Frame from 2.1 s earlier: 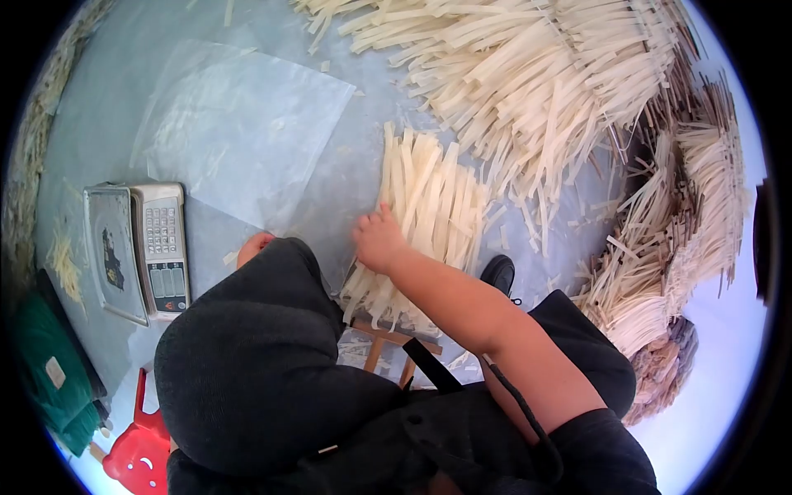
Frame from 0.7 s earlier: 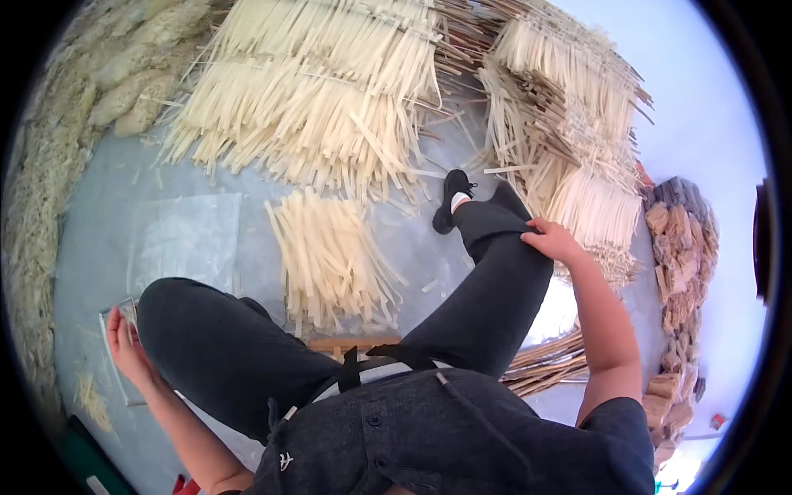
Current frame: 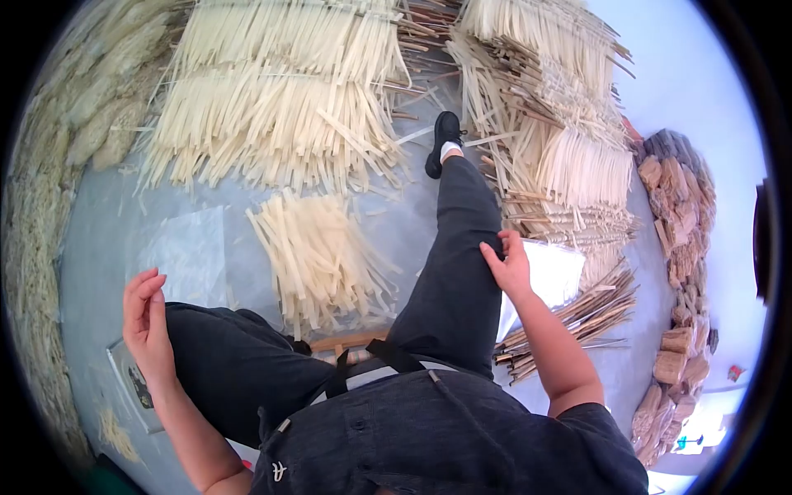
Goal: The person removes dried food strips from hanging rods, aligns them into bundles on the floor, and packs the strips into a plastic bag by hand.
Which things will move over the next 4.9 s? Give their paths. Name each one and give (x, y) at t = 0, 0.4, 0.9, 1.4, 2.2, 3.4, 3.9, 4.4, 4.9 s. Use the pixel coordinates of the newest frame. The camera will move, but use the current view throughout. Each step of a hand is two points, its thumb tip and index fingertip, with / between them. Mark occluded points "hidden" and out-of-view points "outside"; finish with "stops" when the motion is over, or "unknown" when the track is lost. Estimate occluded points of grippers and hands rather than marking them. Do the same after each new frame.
left hand: (152, 293)/(157, 280) (147, 311)/(152, 298) (335, 310)/(346, 293) (408, 316)/(406, 311) (412, 328)/(413, 322) (200, 257)/(201, 236) (210, 249)/(210, 230) (223, 243)/(224, 226) (270, 226)/(260, 227)
right hand: (484, 248)/(501, 237) (468, 243)/(474, 244) (457, 277)/(457, 275) (489, 295)/(488, 292) (479, 328)/(482, 322) (459, 325)/(453, 316) (493, 199)/(494, 193) (384, 206)/(374, 192) (328, 226)/(332, 215)

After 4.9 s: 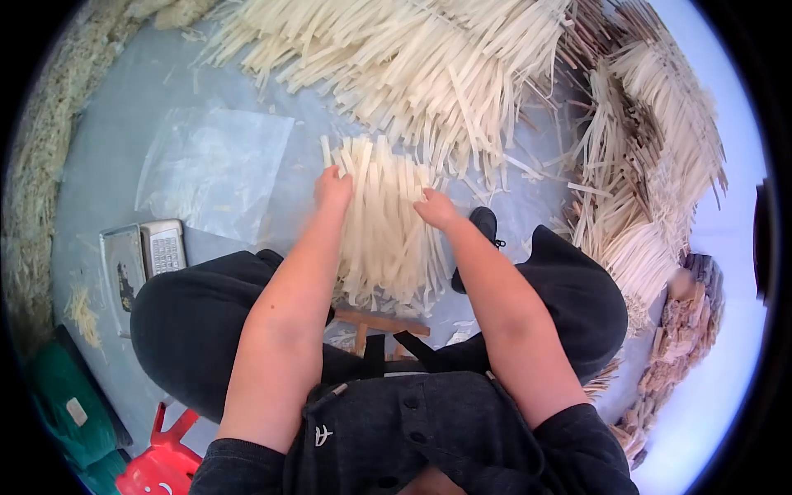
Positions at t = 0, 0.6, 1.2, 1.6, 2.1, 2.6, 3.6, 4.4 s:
large bundle of pale dried strips: (384, 220) (374, 210) (379, 214) (374, 213) (378, 210) (358, 224) (348, 226) (341, 227)
left hand: (349, 173)/(335, 166) (363, 192)/(330, 192) (375, 196)/(336, 196) (376, 201)/(337, 191) (369, 194)/(337, 184) (355, 196)/(328, 193) (342, 206)/(298, 201) (335, 196)/(296, 202)
right hand: (415, 205)/(421, 191) (385, 181)/(396, 179) (359, 137)/(375, 123) (310, 161)/(307, 139) (347, 158)/(351, 153) (356, 218)/(361, 216) (368, 191)/(370, 179) (330, 223)/(353, 196)

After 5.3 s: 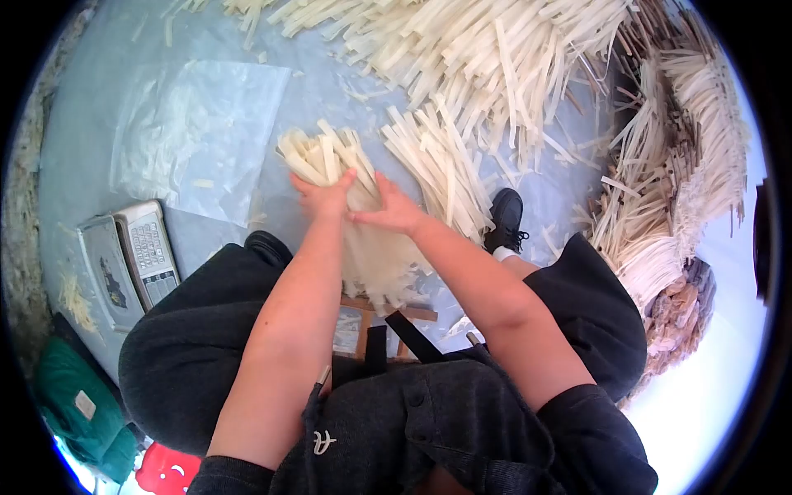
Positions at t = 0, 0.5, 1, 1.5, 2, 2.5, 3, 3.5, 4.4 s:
large bundle of pale dried strips: (356, 204) (355, 186) (362, 180) (386, 181) (435, 186) (501, 286) (470, 256) (489, 260) (530, 294)
left hand: (353, 175)/(289, 178) (357, 156)/(322, 176) (351, 170)/(340, 175) (357, 165)/(366, 172) (377, 125)/(396, 130) (424, 164)/(491, 148) (384, 144)/(447, 124) (426, 170)/(468, 151) (583, 247)/(553, 165)
right hand: (353, 213)/(382, 174) (348, 224)/(379, 163) (358, 199)/(385, 153) (374, 190)/(390, 159) (430, 242)/(431, 170) (471, 381)/(480, 250) (427, 352)/(454, 213) (449, 334)/(471, 238) (501, 351)/(500, 233)

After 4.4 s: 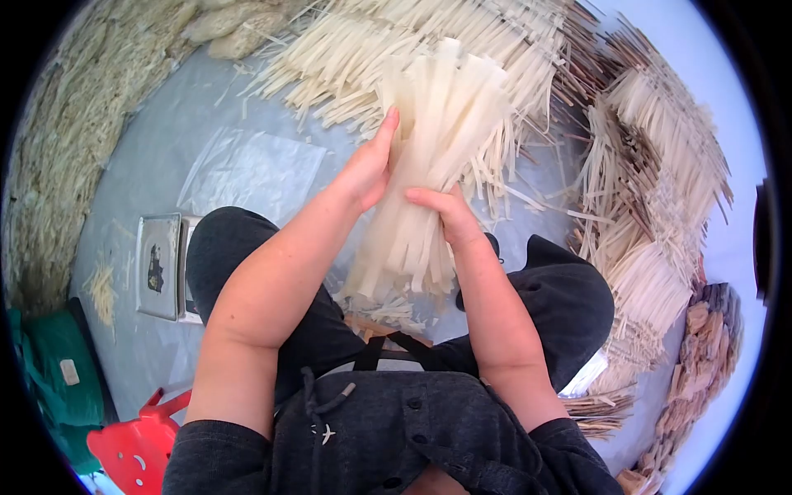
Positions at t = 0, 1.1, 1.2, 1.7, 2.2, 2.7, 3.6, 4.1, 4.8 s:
large bundle of pale dried strips: (423, 173) (404, 193) (398, 195) (361, 210) (352, 231) (337, 208) (320, 213) (302, 236) (312, 238)
clear plastic bag: (252, 179) (252, 179) (252, 179) (251, 176) (252, 162) (254, 157) (258, 174) (260, 183) (270, 188)
left hand: (391, 108)/(416, 122) (295, 215)/(294, 199) (291, 221)/(292, 205) (285, 207)/(282, 211) (267, 180)/(267, 175) (278, 195)/(279, 181) (270, 217)/(259, 204) (276, 216)/(290, 228) (280, 203)/(279, 191)
right hand: (410, 193)/(411, 162) (381, 180)/(385, 173) (375, 183)/(378, 177) (338, 197)/(339, 191) (335, 222)/(339, 198) (322, 202)/(320, 170) (299, 203)/(305, 181) (288, 226)/(286, 194) (313, 209)/(312, 188)

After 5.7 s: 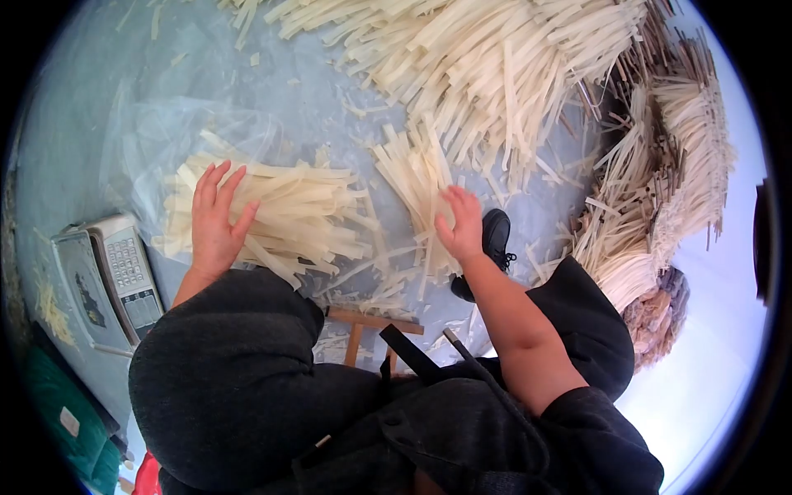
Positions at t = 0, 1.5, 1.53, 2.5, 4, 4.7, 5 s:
large bundle of pale dried strips: (266, 213) (266, 213) (266, 213) (266, 213) (266, 213) (243, 193) (247, 192)
small bundle of pale dried strips: (423, 196) (409, 201) (406, 200) (237, 177) hidden hidden hidden
clear plastic bag: (204, 173) (190, 179) (186, 179) (155, 174) (169, 170) (198, 179) (204, 177)
left hand: (253, 203)/(242, 169) (236, 198)/(230, 168) (234, 196)/(229, 169) (226, 188)/(226, 166) (233, 197)/(231, 178) (149, 168)/(157, 163) (141, 196)/(147, 190)
right hand: (436, 219)/(448, 190) (409, 223)/(426, 182) (408, 225)/(422, 182) (258, 199)/(241, 142) (248, 209)/(249, 201) (326, 125)/(338, 116) (307, 263)/(298, 253)

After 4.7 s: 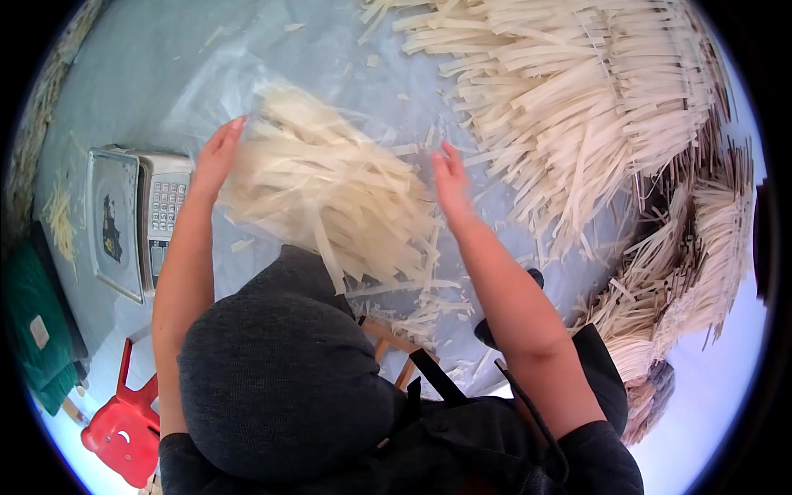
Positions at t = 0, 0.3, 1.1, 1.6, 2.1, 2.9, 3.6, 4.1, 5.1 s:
large bundle of pale dried strips: (328, 186) (326, 184) (339, 190) (325, 181) (326, 170) stops
left hand: (242, 123)/(247, 121) (219, 148)/(224, 144) (280, 94)/(286, 99) (214, 132)/(227, 138) (218, 147)/(221, 141) (213, 199)/(201, 184) (237, 302)/(233, 292) (270, 275)/(268, 266) (231, 381)/(236, 367)
right hand: (436, 153)/(441, 147) (387, 274)/(381, 262) (425, 206)/(442, 164) (435, 187)/(446, 176) (435, 192)/(442, 189) (528, 186)/(527, 180) (561, 173)/(556, 161) (434, 111)/(433, 106) (633, 324)/(622, 318)

